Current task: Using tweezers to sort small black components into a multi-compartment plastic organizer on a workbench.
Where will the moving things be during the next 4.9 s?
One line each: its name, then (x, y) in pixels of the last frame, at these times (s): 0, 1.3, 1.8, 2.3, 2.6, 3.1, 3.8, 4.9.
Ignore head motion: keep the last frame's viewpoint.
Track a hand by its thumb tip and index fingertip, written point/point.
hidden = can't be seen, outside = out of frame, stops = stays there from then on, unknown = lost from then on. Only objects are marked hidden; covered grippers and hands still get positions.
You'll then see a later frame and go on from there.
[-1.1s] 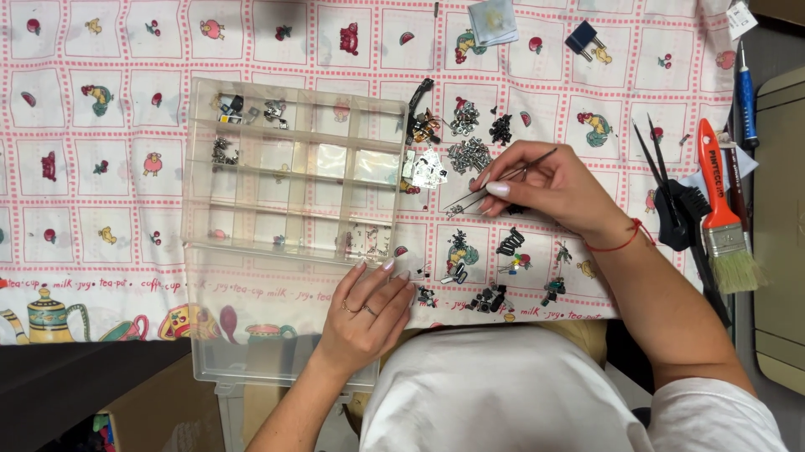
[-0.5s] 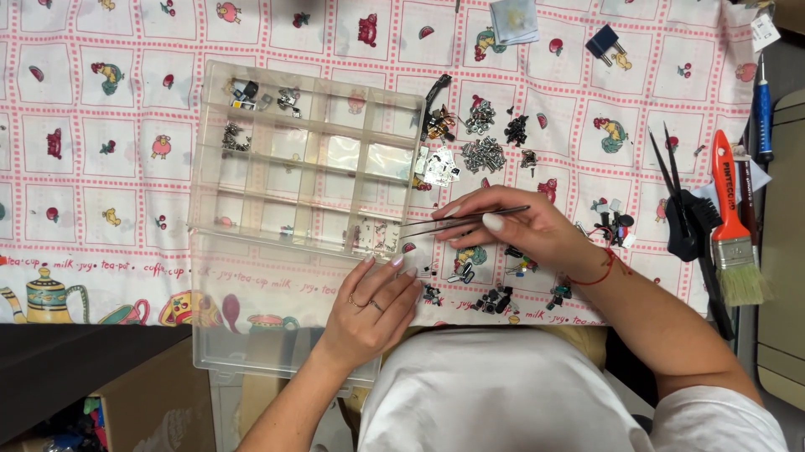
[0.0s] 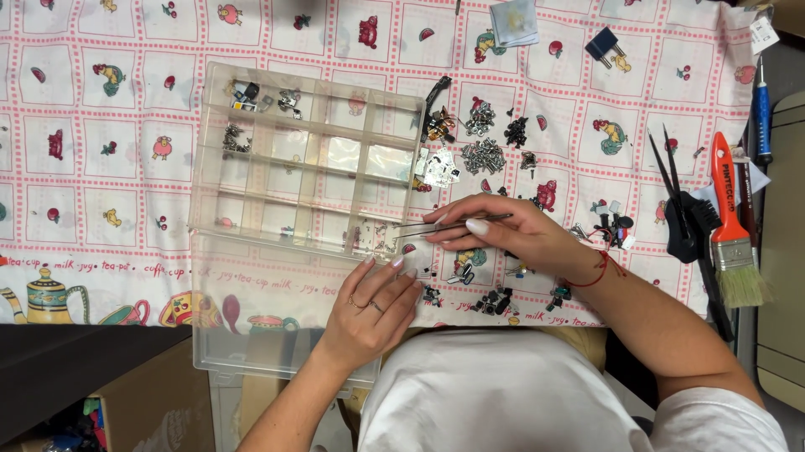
black metal tweezers: (455, 225) (513, 180) (510, 184) (513, 182) (516, 180) (513, 183) (513, 183) (474, 208)
right hand: (473, 225)/(441, 224) (496, 187)/(502, 177) (492, 189)/(496, 184) (496, 186)/(499, 184) (499, 186)/(502, 182) (495, 189)/(498, 185) (495, 190)/(499, 185) (487, 208)/(469, 204)

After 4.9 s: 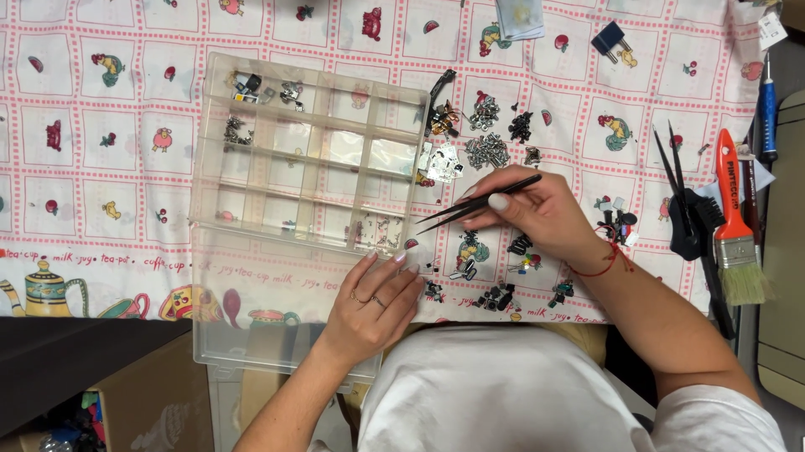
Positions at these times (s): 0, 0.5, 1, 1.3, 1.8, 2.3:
black metal tweezers: (479, 202) (468, 203) (462, 212) (462, 211) (461, 217) (465, 207)
right hand: (492, 203)/(474, 199) (481, 210)/(474, 197) (467, 214)/(458, 211) (473, 212)/(464, 210) (477, 219)/(472, 217) (480, 210)/(478, 199)

